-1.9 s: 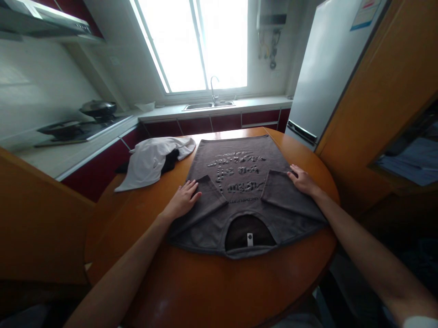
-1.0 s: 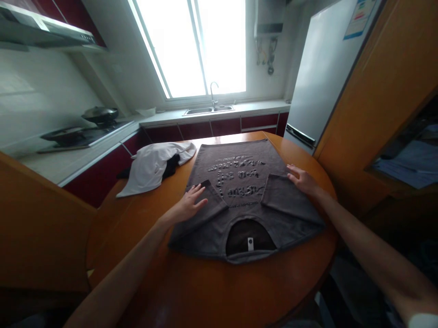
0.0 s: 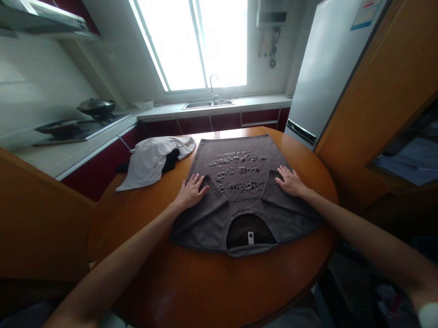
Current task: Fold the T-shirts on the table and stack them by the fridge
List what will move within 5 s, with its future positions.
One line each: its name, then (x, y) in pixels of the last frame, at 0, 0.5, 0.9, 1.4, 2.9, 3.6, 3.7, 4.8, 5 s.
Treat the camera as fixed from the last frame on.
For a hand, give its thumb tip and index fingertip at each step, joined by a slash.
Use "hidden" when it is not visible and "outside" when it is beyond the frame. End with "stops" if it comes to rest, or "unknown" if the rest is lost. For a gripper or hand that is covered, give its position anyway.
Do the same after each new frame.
dark gray printed T-shirt: (242, 191) (242, 191) (242, 191) (242, 191) (242, 191) (244, 192) (244, 190) (242, 175) (242, 175)
left hand: (207, 186)/(203, 176) (212, 188)/(209, 178) (210, 187)/(207, 179) (211, 197)/(209, 187) (179, 248)/(188, 242) (171, 239)/(177, 236) (172, 231)/(176, 228) (179, 211)/(177, 209) (181, 212)/(179, 210)
right hand: (276, 177)/(277, 167) (270, 181)/(272, 170) (269, 182)/(272, 170) (269, 187)/(271, 177) (317, 232)/(308, 226) (325, 223)/(318, 221) (324, 215)/(318, 214) (308, 193)/(311, 197) (308, 198)/(310, 197)

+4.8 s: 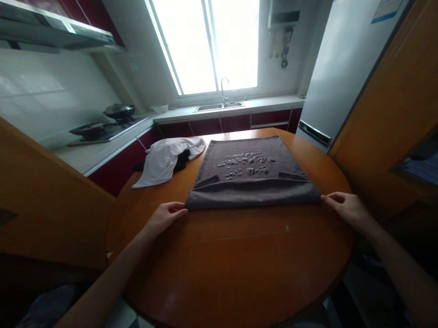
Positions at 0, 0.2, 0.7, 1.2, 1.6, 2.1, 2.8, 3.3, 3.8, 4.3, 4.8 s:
dark gray printed T-shirt: (250, 176) (250, 176) (250, 177) (252, 200) (252, 208) (251, 208) (250, 199) (249, 191) stops
left hand: (188, 210)/(186, 208) (189, 211)/(188, 209) (188, 210)/(188, 210) (168, 249)/(171, 248) (163, 263)/(166, 259) (180, 231)/(179, 232) (176, 202)/(175, 199) (190, 188)/(188, 187) (192, 185)/(191, 185) (195, 182)/(191, 180) (247, 195)/(244, 183)
right hand: (320, 196)/(323, 201) (319, 202)/(322, 201) (321, 202)/(320, 203) (342, 235)/(342, 236) (349, 245)/(346, 246) (323, 219)/(326, 221) (323, 183)/(329, 184) (304, 178)/(309, 178) (300, 173)/(304, 174) (296, 174)/(300, 171) (247, 195)/(251, 181)

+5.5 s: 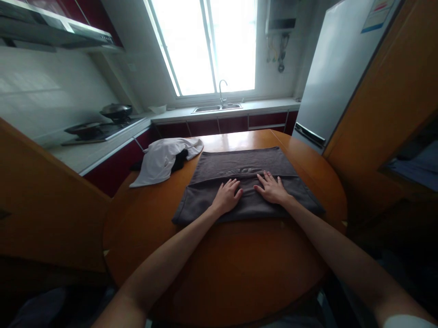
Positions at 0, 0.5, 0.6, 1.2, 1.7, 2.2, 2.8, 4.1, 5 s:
left hand: (242, 190)/(241, 182) (245, 211)/(245, 194) (246, 212)/(246, 195) (179, 210)/(174, 212) (179, 219)/(174, 224) (204, 190)/(202, 182) (227, 207)/(227, 193) (190, 221)/(197, 204) (177, 220)/(188, 213)
right hand: (253, 185)/(257, 174) (252, 206)/(250, 190) (249, 208)/(247, 191) (317, 199)/(316, 198) (318, 207)/(322, 212) (285, 185)/(286, 178) (255, 200)/(252, 187) (305, 203)/(296, 192) (318, 209)/(306, 203)

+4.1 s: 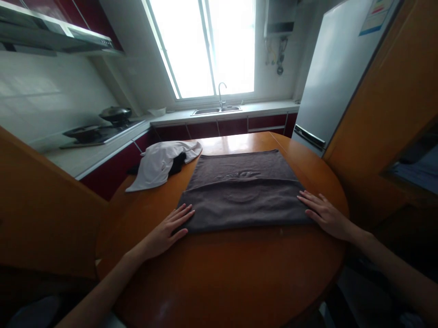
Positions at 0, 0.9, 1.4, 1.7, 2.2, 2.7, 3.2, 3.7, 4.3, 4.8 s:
dark gray printed T-shirt: (243, 192) (246, 193) (243, 202) (240, 241) (240, 233) (240, 221) stops
left hand: (188, 227)/(195, 210) (173, 227)/(185, 219) (156, 239)/(166, 232) (102, 290)/(111, 280) (127, 220)/(135, 216) (180, 197)/(180, 198) (202, 189)/(202, 181) (234, 195)/(234, 189) (186, 192)/(186, 195) (214, 216)/(216, 200)
right hand: (306, 209)/(297, 197) (320, 215)/(308, 209) (336, 223)/(322, 217) (380, 257)/(363, 251) (337, 193)/(331, 193) (288, 183)/(290, 186) (274, 178)/(277, 172) (248, 191)/(249, 184) (288, 181)/(286, 181) (259, 205)/(257, 190)

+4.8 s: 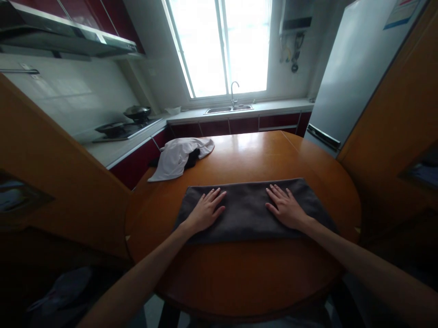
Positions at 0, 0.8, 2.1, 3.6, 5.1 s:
left hand: (225, 206)/(227, 192) (248, 197)/(249, 184) (208, 194)/(205, 185) (245, 204)/(241, 190) (249, 198)/(248, 186)
right hand: (268, 199)/(267, 185) (255, 198)/(252, 183) (285, 190)/(290, 179) (249, 196)/(251, 182) (253, 194)/(255, 183)

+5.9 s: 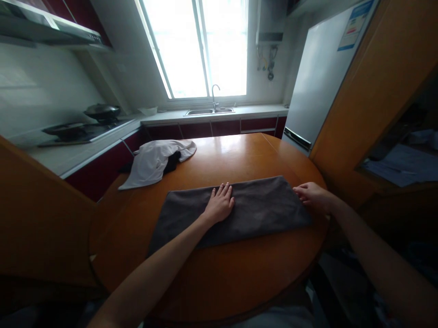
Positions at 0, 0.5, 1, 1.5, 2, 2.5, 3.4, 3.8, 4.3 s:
dark gray printed T-shirt: (231, 215) (228, 216) (222, 216) (214, 217) (221, 215) (190, 219) stops
right hand: (290, 191)/(292, 194) (289, 189)/(289, 190) (262, 179)/(260, 170) (245, 196)/(237, 189) (254, 177)/(249, 171) (210, 230)/(204, 209) (213, 242)/(204, 225) (213, 245)/(201, 233) (214, 249)/(198, 236)

